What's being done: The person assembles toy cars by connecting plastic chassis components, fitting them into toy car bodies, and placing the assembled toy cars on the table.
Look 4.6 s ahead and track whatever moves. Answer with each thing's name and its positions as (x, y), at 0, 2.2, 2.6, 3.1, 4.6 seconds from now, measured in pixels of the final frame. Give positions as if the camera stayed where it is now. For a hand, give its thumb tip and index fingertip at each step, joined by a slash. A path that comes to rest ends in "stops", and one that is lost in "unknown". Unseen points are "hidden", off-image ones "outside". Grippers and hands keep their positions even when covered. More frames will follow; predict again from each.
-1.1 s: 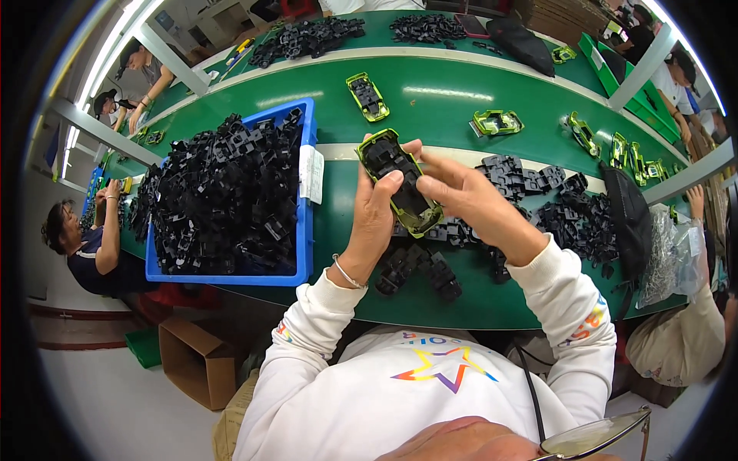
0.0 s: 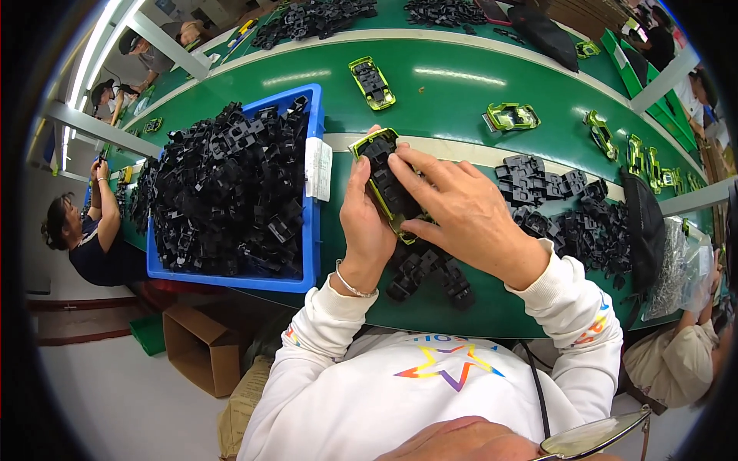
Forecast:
green toy car with black chassis: (386, 182) (428, 78) (413, 77) (402, 71) (402, 71)
green toy car body: (512, 118) (512, 118) (497, 110) (477, 101) (381, 188)
left hand: (356, 159)/(381, 134) (386, 171)/(342, 137) (382, 200)/(360, 160) (418, 186)/(410, 154) (351, 180)/(385, 164)
right hand: (415, 228)/(400, 167) (427, 79)/(427, 92) (418, 84)/(436, 81) (488, 125)/(488, 98) (498, 170)/(501, 147)

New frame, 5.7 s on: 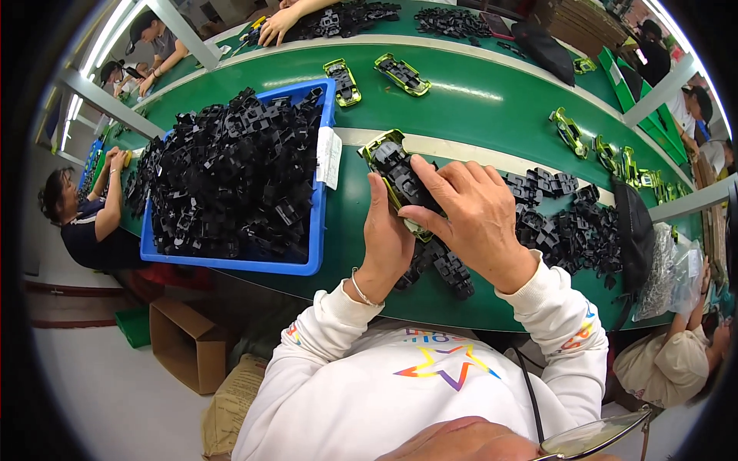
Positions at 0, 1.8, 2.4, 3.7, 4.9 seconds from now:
green toy car with black chassis: (402, 74) (402, 74) (402, 74) (402, 74) (362, 62)
green toy car body: (395, 182) (442, 215) (414, 180) (446, 75) (420, 69)
black plastic chassis: (402, 177) (442, 204) (410, 172) (446, 74) (422, 70)
left hand: (366, 177)/(409, 162) (443, 208)/(444, 179) (409, 176)/(400, 146) (390, 184)/(385, 159) (393, 202)/(398, 181)
right hand: (412, 212)/(421, 161) (439, 165)/(431, 152) (436, 185)/(424, 167) (451, 75)/(453, 83) (360, 85)/(359, 73)

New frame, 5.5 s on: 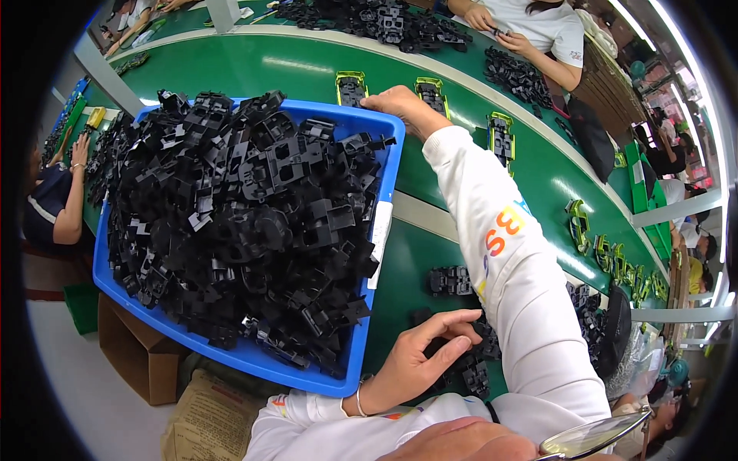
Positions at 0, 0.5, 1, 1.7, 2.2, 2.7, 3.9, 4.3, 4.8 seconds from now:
green toy car body: (579, 226) (579, 226) (565, 197) (482, 317) (496, 323) (473, 321) (511, 359) stops
black plastic chassis: hidden hidden (561, 287) (565, 282) (551, 302) (533, 310) (516, 352) (511, 350) (505, 346)
left hand: (465, 343)/(475, 314) (448, 328)/(454, 300) (499, 311)/(497, 276) (461, 292)/(483, 273) (475, 293)/(503, 285) (446, 292)/(477, 279) (473, 309)/(515, 312) (478, 319)/(503, 310) (493, 329)/(498, 290)
right hand: (357, 103)/(369, 113) (465, 134)/(460, 125) (556, 221)/(565, 200) (569, 299)/(574, 273) (562, 319)/(552, 305) (516, 329)/(543, 300) (493, 368)/(535, 332) (490, 369)/(521, 331) (510, 369)/(530, 329)

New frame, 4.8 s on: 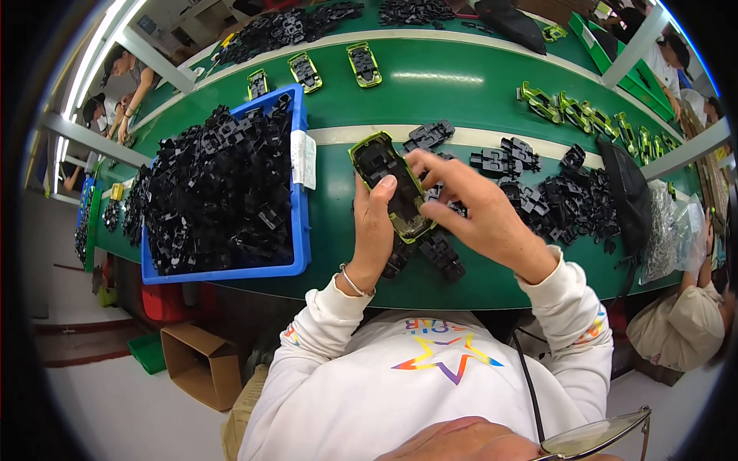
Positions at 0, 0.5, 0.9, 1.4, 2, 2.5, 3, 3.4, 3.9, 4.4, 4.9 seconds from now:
green toy car body: (392, 187) (393, 165) (398, 64) (378, 62) stops
green toy car body: (540, 103) (540, 103) (540, 103) (540, 103) (499, 84) (399, 137) (388, 131) (357, 166) (351, 185) (346, 189) (374, 174)
green toy car body: (574, 113) (574, 113) (574, 113) (574, 113) (528, 112) (438, 120) (465, 87) (512, 98) (487, 96) stops
black plastic chassis: (386, 176) (391, 157) (400, 63) (378, 61) stops
black plastic chassis: (430, 135) (430, 135) (430, 135) (430, 135) (430, 135) (430, 135) (430, 135) (430, 135) (391, 116) (391, 108) (356, 165)
left hand: (391, 178)/(393, 150) (402, 159)/(409, 143) (384, 174)/(380, 149) (376, 173)/(377, 154) (398, 170)/(394, 147) (425, 146)/(406, 128) (412, 137)/(395, 123) (359, 166)/(359, 154) (361, 193)/(353, 174) (316, 184)/(349, 166) (338, 168)/(379, 142)
right hand: (427, 209)/(418, 160) (413, 165)/(407, 172) (411, 70)/(416, 80) (418, 70)/(433, 72) (493, 96)/(499, 65) (453, 137)/(429, 92) (473, 117)/(464, 80) (521, 117)/(520, 82) (396, 118)/(412, 104) (409, 125)/(412, 97) (392, 200)/(385, 150)

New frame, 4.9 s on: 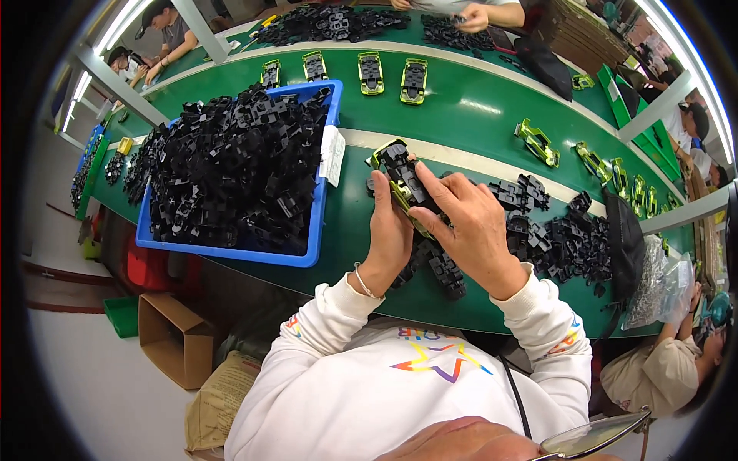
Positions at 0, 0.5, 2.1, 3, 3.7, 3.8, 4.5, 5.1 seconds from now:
green toy car body: (404, 187) (405, 194) (406, 188) (424, 193) (416, 202) (417, 201) (418, 198) (424, 194)
black plastic chassis: (406, 176) (412, 185) (413, 177) (431, 183) (426, 191) (427, 192) (427, 188) (427, 185)
left hand: (369, 173)/(411, 157) (371, 178)/(419, 163) (389, 183)/(414, 166) (416, 188)/(432, 183) (375, 187)/(423, 181) (375, 187)/(424, 182) (378, 185)/(424, 179) (410, 191)/(431, 184)
right hand: (416, 214)/(421, 167) (418, 226)/(426, 182) (429, 226)/(424, 182) (442, 233)/(444, 192) (447, 244)/(437, 200) (446, 240)/(439, 199) (444, 235)/(439, 198) (444, 243)/(435, 209)

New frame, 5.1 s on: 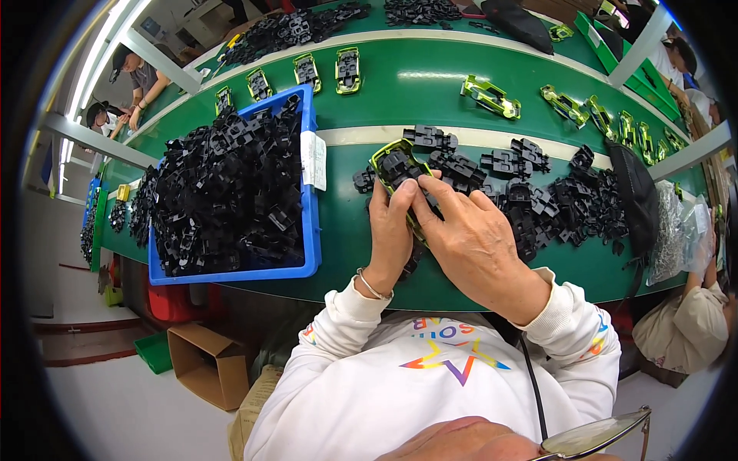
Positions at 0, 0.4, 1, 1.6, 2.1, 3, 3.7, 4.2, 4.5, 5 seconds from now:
green toy car body: (405, 182) (422, 191) (411, 175) (405, 163) (386, 87) (355, 67) stops
green toy car body: (491, 97) (491, 97) (491, 97) (491, 97) (491, 97) (468, 98) (390, 170) (363, 202) (366, 192) (404, 188)
black plastic chassis: (402, 173) (416, 181) (407, 166) (393, 155) (379, 84) (355, 65) stops
black plastic chassis: (430, 138) (430, 138) (430, 138) (430, 138) (430, 138) (430, 138) (430, 138) (429, 140) (435, 134) (401, 164)
left hand: (394, 180)/(416, 169) (414, 180)/(410, 156) (416, 177)/(405, 147) (408, 164)/(400, 136) (390, 164)/(358, 140) (391, 171)/(381, 145) (367, 163)/(396, 149) (324, 189)/(362, 172) (328, 180)/(360, 165) (368, 170)/(398, 155)
right hand: (439, 228)/(421, 195) (442, 188)/(439, 166) (425, 179)/(419, 181) (419, 173)/(418, 173) (391, 91)/(393, 98) (438, 91)/(450, 57) (427, 200)/(416, 161) (438, 151)/(434, 126) (448, 152)/(436, 121) (448, 194)/(406, 173)

